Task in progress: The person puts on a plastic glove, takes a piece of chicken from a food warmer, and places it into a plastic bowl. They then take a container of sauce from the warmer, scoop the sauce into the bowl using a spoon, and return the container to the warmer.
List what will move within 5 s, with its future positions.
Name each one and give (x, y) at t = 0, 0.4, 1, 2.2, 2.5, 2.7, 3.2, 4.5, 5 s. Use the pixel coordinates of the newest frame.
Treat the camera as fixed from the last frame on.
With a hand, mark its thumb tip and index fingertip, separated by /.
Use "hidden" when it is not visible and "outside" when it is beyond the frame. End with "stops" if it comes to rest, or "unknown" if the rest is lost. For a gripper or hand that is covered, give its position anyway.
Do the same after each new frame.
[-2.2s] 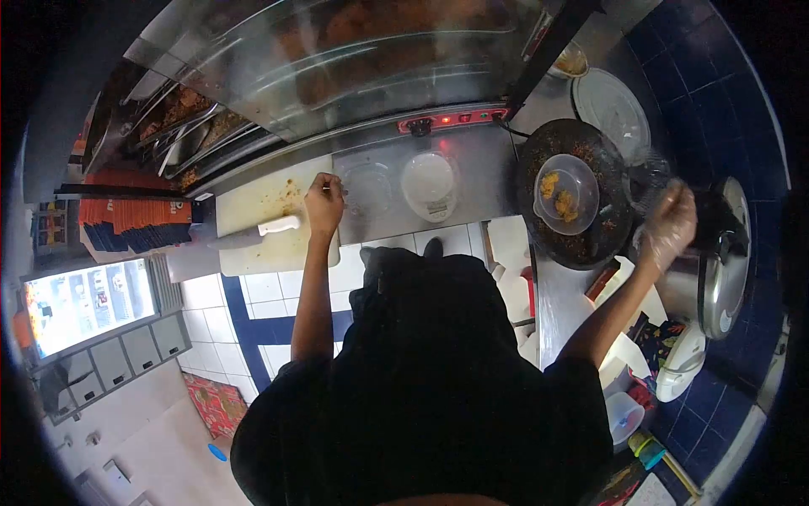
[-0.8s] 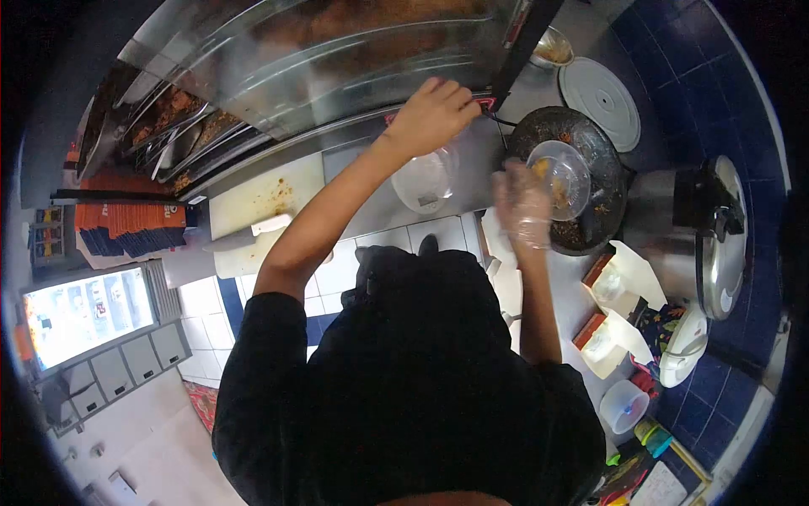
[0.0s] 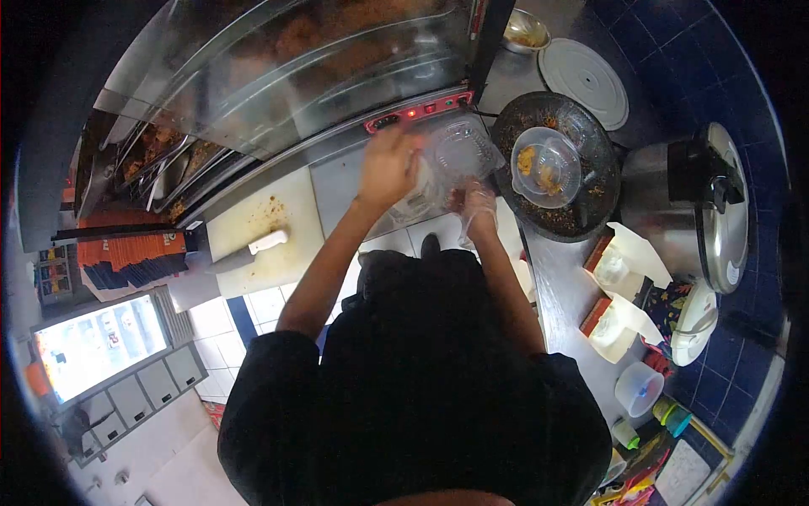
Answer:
clear plastic clamshell container: (445, 164) (439, 161) (429, 157) (424, 159) (422, 159) stops
left hand: (418, 159)/(415, 137) (380, 179)/(370, 173) (373, 166)/(369, 160) (369, 162)/(363, 156) (372, 164)/(362, 159) (369, 167)/(360, 160) (356, 165)/(354, 164) (336, 203)/(338, 197) (164, 222)/(166, 215)
right hand: (468, 174)/(459, 181) (467, 175)/(461, 175) (427, 190)/(426, 184) (451, 186)/(447, 187) (439, 202)/(438, 200) (436, 204)/(435, 201) (426, 225)/(422, 206) (413, 240)/(416, 228) (327, 231)/(337, 215)

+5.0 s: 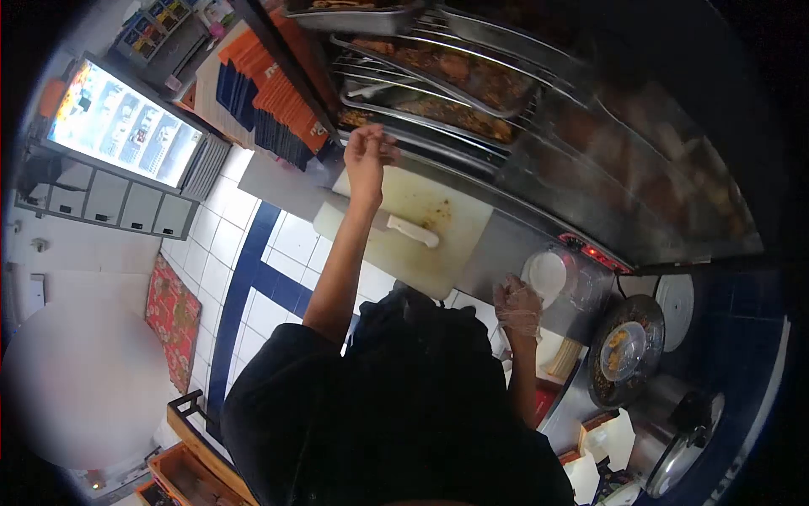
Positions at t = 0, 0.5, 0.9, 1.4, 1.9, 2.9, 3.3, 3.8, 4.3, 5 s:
small steel food pan: hidden hidden hidden hidden (370, 111) (371, 205) (465, 278) (491, 273) (491, 266) (491, 266)
steel pan lid: (388, 91) (388, 91) (388, 91) (388, 91) (373, 96) (369, 184) (475, 275) (493, 271) (496, 262) (431, 220)
large metal tray with crumbs: (436, 114) (436, 114) (436, 114) (435, 112) (431, 115) (411, 115) stops
left hand: (378, 133)/(382, 128) (366, 79)/(379, 63) (376, 98)/(379, 79) (355, 82)/(360, 88) (345, 102)/(353, 107) (310, 194)/(324, 198) (458, 239)/(451, 242) (496, 237)/(488, 228) (496, 271)/(489, 265) (416, 208)/(421, 217)
right hand: (500, 288)/(510, 280) (437, 269)/(450, 259) (430, 270)/(444, 260) (421, 223)/(429, 216) (448, 130)/(433, 144) (463, 165)/(446, 170) (498, 301)/(500, 301) (498, 306)/(505, 312) (506, 308)/(508, 312) (481, 276)/(492, 280)

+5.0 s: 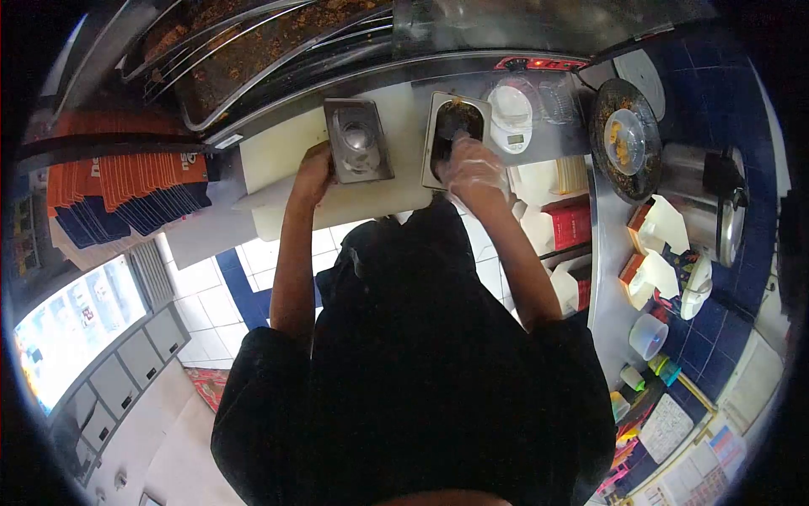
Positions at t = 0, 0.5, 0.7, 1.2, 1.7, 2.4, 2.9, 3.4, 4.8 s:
black serving spoon: (458, 137) (461, 135) (463, 139) (463, 158) (461, 160) (470, 162) (474, 168) (487, 161) (543, 101)
left hand: (334, 141)/(347, 146) (359, 166)/(359, 165) (424, 180)/(430, 195) (427, 170)/(441, 183) stops
right hand: (451, 157)/(464, 152) (468, 151)/(470, 141) (476, 150)/(472, 141) (478, 173)/(477, 167) (464, 161)/(464, 159) (487, 167)/(486, 165) (491, 168)/(485, 175) (509, 174)/(502, 172) (550, 132)/(550, 119)

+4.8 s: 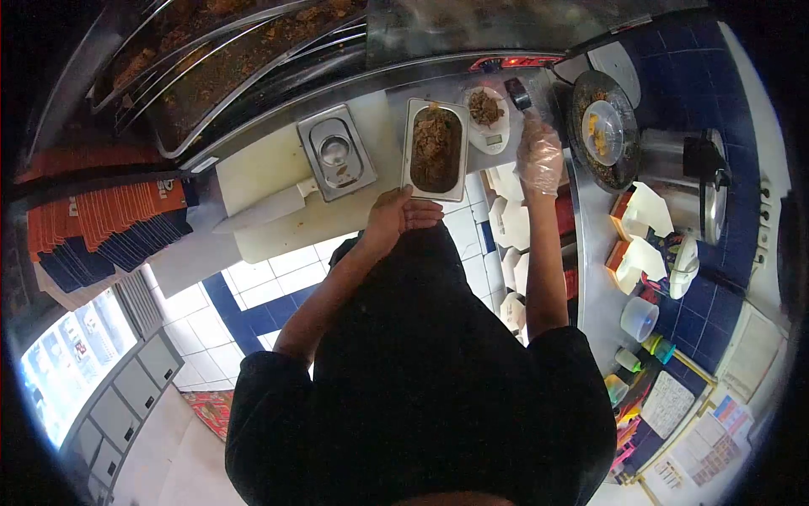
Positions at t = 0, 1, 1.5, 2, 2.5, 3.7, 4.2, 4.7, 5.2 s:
clear plastic clamshell container: (506, 101) (506, 101) (506, 101) (506, 101) (506, 101) (506, 101) (506, 101) (509, 110) (573, 254)
black serving spoon: (521, 101) (476, 140) (435, 156) (449, 170) (462, 161) (437, 164) (437, 167) hidden hidden
left hand: (405, 182)/(426, 192) (406, 184)/(427, 195) (409, 184)/(418, 194) (406, 182)/(425, 196) (406, 183)/(426, 195) (408, 183)/(424, 196) (404, 184)/(417, 203) (461, 103)/(460, 105) (547, 193)/(546, 190)
right hand: (529, 131)/(528, 119) (501, 159)/(498, 149) (434, 176)/(439, 171) (458, 173)/(457, 169) (483, 168)/(477, 172) (460, 171)/(462, 164) (479, 155)/(485, 151) (503, 124)/(515, 128) (571, 256)/(573, 255)

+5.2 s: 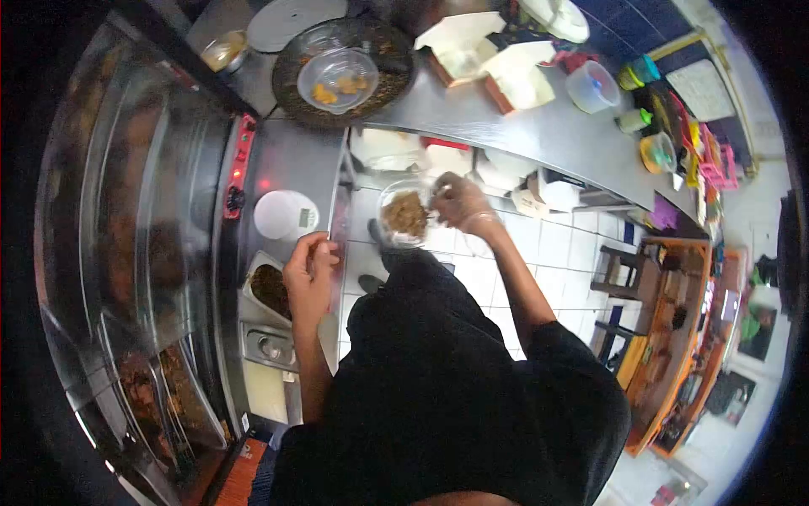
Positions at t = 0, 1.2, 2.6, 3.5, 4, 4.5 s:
clear plastic clamshell container: (423, 210) (579, 139) stops
clear plastic clamshell container: hidden hidden (279, 160) (275, 192) stops
small steel food pan: (269, 288) (269, 288) (269, 288) (269, 288) (280, 294) (288, 297)
left hand: (325, 247)/(327, 238) (377, 215)/(365, 204) (281, 310)/(279, 302) (288, 255)/(274, 242) (260, 302)/(246, 304) (281, 322)/(281, 321)
right hand: (435, 201)/(439, 192) (491, 96)/(496, 95) (255, 145)/(247, 147) (308, 189)/(316, 181) (303, 286)/(309, 272) (300, 299)/(297, 291)

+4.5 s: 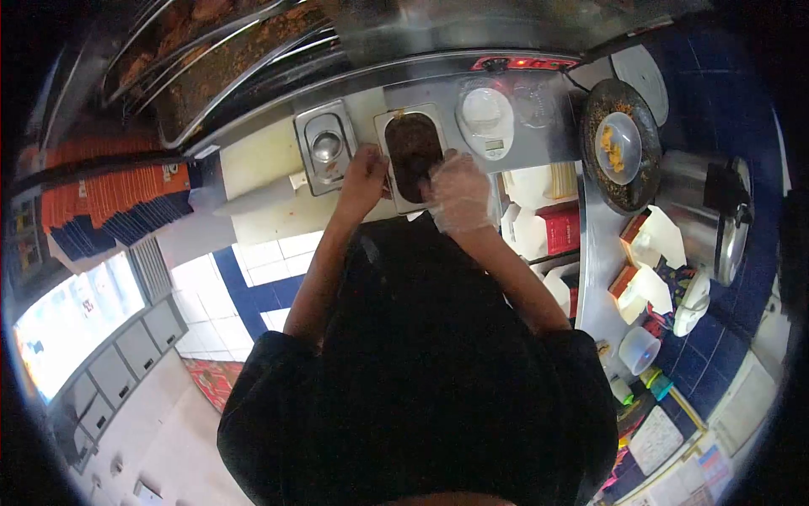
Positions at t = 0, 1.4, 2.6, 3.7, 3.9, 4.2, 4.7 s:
black serving spoon: (427, 185) (432, 171) (505, 111) (420, 158) (424, 149) (422, 149) (431, 159)
right hand: (436, 179)/(442, 172) (441, 175)/(444, 175) (515, 126)/(518, 123) (437, 192)/(437, 181) (436, 182)/(438, 169) (428, 176)/(433, 167) (438, 163)/(438, 158)

